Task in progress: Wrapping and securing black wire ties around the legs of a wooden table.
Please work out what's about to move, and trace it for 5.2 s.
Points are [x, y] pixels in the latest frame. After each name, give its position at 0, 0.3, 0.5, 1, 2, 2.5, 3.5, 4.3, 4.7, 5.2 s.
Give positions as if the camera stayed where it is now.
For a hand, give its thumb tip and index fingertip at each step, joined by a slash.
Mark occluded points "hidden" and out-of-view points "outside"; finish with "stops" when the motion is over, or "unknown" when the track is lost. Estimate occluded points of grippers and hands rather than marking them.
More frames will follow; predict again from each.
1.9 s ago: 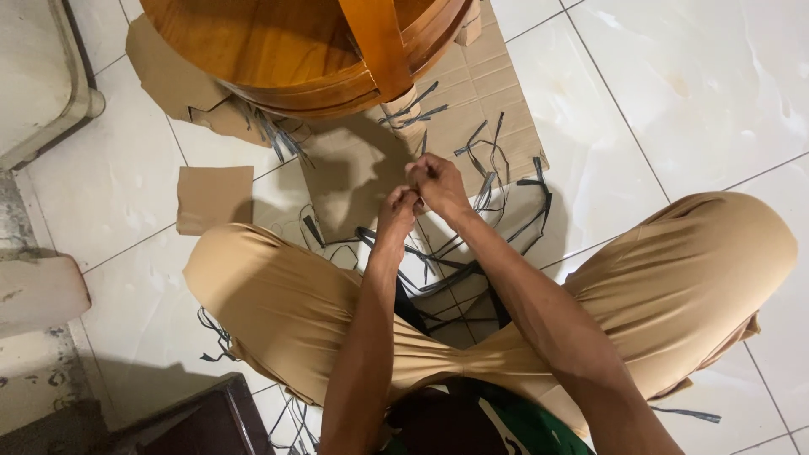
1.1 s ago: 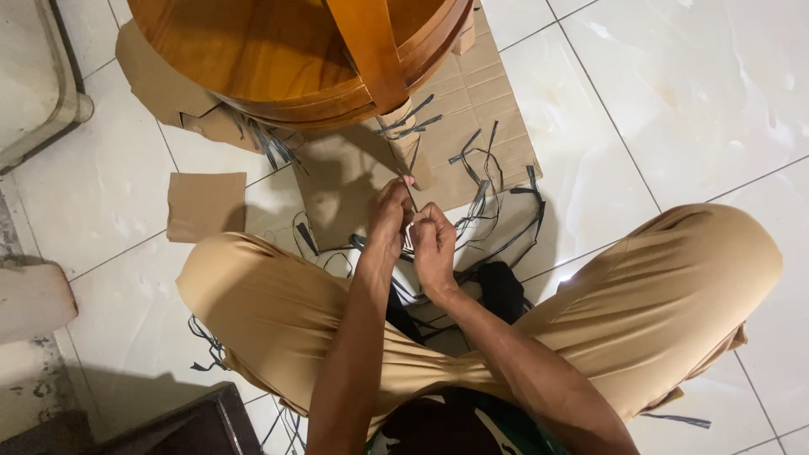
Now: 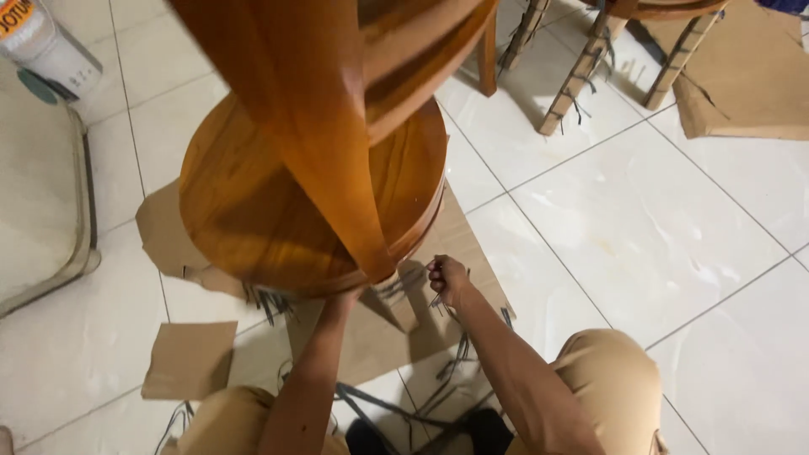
black wire tie: [427, 269] [411, 285] [409, 284] [385, 277] [446, 277] [392, 277] [377, 268] [386, 301] [381, 297] [392, 280]
left hand: [375, 266]/[374, 262] [378, 264]/[377, 267] [373, 272]/[372, 279] [357, 280]/[355, 291] [380, 290]/[377, 288] [399, 284]/[402, 290] [355, 285]/[362, 298] [380, 309]/[384, 307] [379, 309]/[383, 307] [292, 323]/[277, 325]
right hand: [438, 259]/[434, 264] [419, 243]/[413, 250] [421, 241]/[413, 249] [412, 280]/[409, 277] [450, 279]/[440, 284] [393, 296]/[389, 292] [404, 289]/[396, 286] [383, 289]/[380, 287] [382, 294]/[373, 288] [384, 288]/[380, 289]

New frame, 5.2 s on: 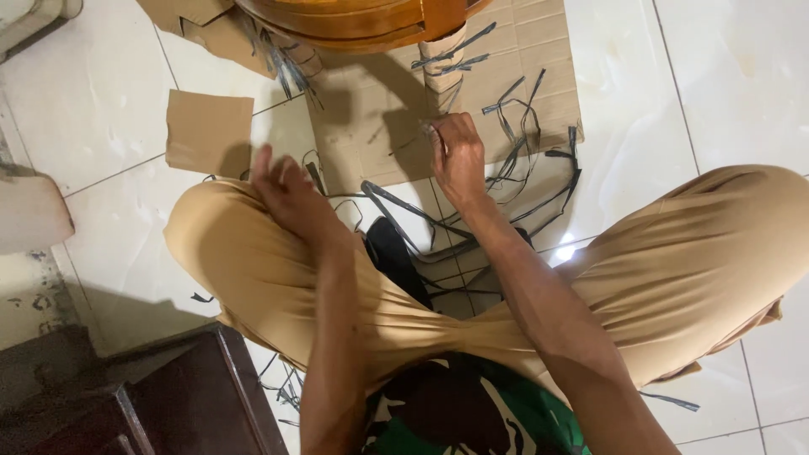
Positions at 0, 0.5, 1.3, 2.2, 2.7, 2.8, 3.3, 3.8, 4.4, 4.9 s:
black wire tie: [440, 114] [432, 117] [440, 114] [435, 93] [455, 95] [451, 93] [441, 101] [437, 109] stops
left hand: [308, 153]/[290, 153] [423, 115]/[421, 113] [427, 110]/[426, 122] [369, 91]/[371, 90] [367, 148]/[336, 129] [378, 118]/[366, 87] [431, 109]/[425, 101] [432, 111]/[427, 109] stops
right hand: [427, 124]/[421, 124] [434, 130]/[428, 128] [435, 127]/[425, 128] [498, 91]/[488, 95] [514, 98]/[515, 99] [521, 102]/[543, 98] [458, 100]/[457, 101] [446, 123]/[437, 129] [435, 134]/[428, 137] [430, 134]/[424, 140]

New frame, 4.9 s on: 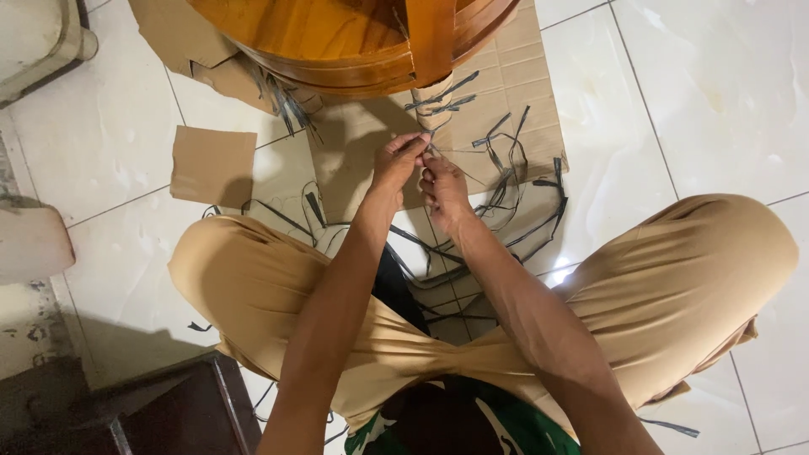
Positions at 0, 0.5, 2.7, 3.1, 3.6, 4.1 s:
black wire tie: [493, 149] [493, 149] [493, 149] [491, 160] [505, 127] [488, 89]
left hand: [428, 136]/[425, 137] [430, 141]/[423, 138] [393, 178]/[391, 171] [405, 188]/[405, 184] [402, 165]/[405, 156] [420, 140]/[419, 128]
right hand: [427, 157]/[421, 163] [432, 152]/[430, 156] [425, 200]/[423, 191] [468, 182]/[476, 170] [475, 138]/[466, 131] [460, 135]/[449, 136]

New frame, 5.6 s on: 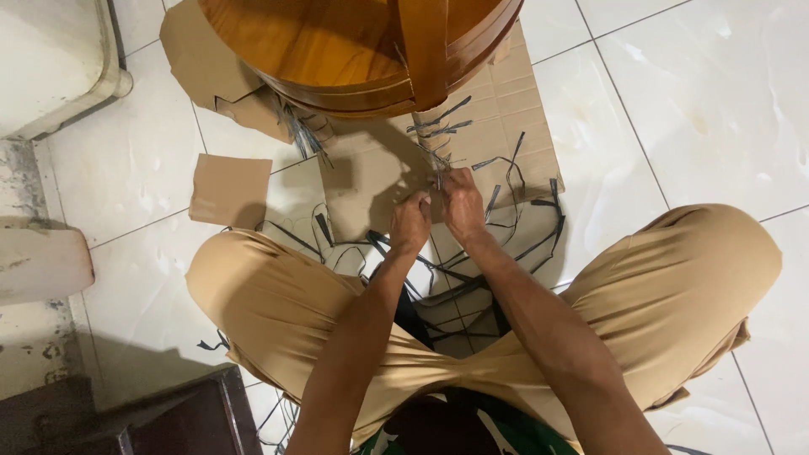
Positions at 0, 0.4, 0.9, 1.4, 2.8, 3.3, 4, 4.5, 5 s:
left hand: [424, 201]/[428, 200] [432, 203]/[435, 202] [418, 191]/[423, 181] [422, 186]/[426, 179] [434, 180]/[432, 168] [442, 171]/[443, 173] [441, 171]/[438, 174] [412, 163]/[412, 168] [411, 162]/[410, 167]
right hand: [439, 186]/[438, 190] [436, 187]/[440, 189] [432, 187]/[436, 193] [434, 183]/[435, 188] [446, 178]/[446, 170] [443, 178]/[447, 175] [439, 171]/[438, 173] [456, 174]/[452, 176] [461, 170]/[458, 174]

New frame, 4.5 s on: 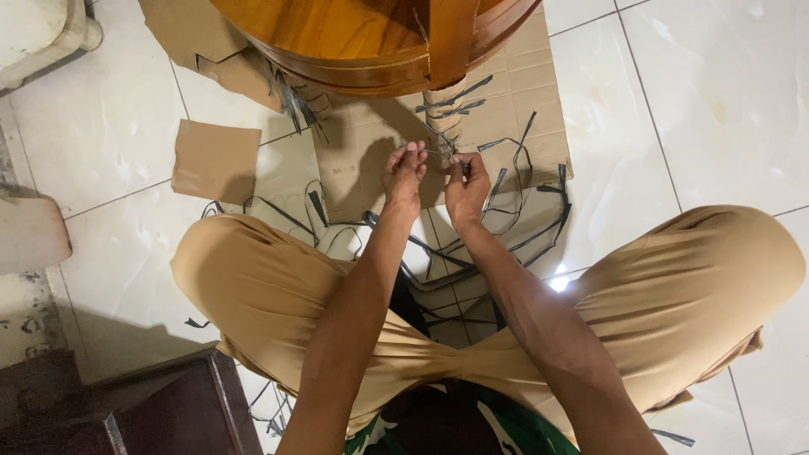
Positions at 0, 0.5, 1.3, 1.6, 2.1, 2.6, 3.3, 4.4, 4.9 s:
left hand: [411, 145]/[410, 150] [409, 144]/[408, 149] [415, 161]/[418, 155] [419, 152]/[413, 147] [416, 154]/[417, 153] [432, 155]/[432, 155] [439, 158]/[437, 161] [436, 162]/[434, 160] [434, 163]/[432, 157]
right hand: [458, 160]/[454, 162] [464, 155]/[460, 160] [456, 156]/[453, 163] [456, 160]/[450, 164] [458, 159]/[454, 165] [453, 161]/[446, 167] [434, 171]/[432, 173] [442, 166]/[443, 159] [445, 162]/[450, 156]

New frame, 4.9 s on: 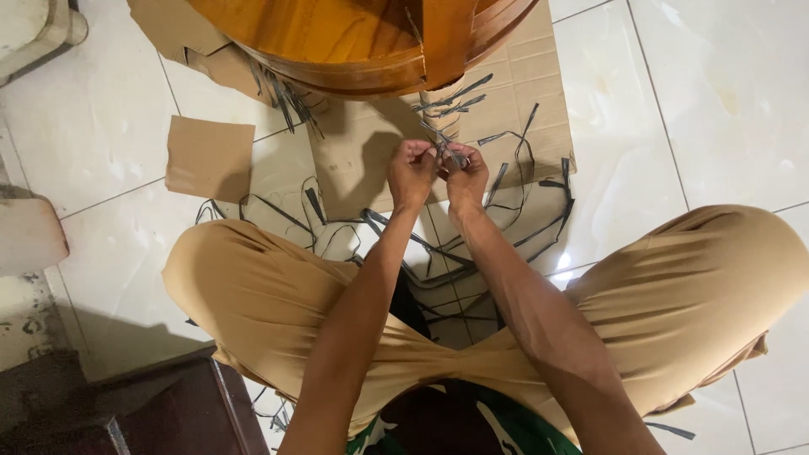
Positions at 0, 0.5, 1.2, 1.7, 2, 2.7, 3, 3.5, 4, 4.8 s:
black wire tie: [523, 139] [523, 139] [523, 139] [523, 139] [523, 149] [519, 147] [524, 153] [508, 158] [509, 154] [474, 156]
left hand: [434, 153]/[432, 147] [434, 157]/[435, 151] [425, 149]/[424, 145] [412, 146]/[411, 141] [412, 162]/[410, 158] [412, 167]/[411, 161] [415, 168]/[413, 162] [417, 169]/[415, 164] [418, 170]/[416, 164] [425, 150]/[426, 139]
right hand: [445, 153]/[450, 146] [446, 152]/[451, 148] [464, 151]/[468, 150] [486, 175]/[488, 170] [499, 190]/[511, 179] [519, 177]/[511, 177] [530, 181]/[525, 188] [525, 181]/[526, 184] [513, 183]/[509, 189] [466, 145]/[460, 148]

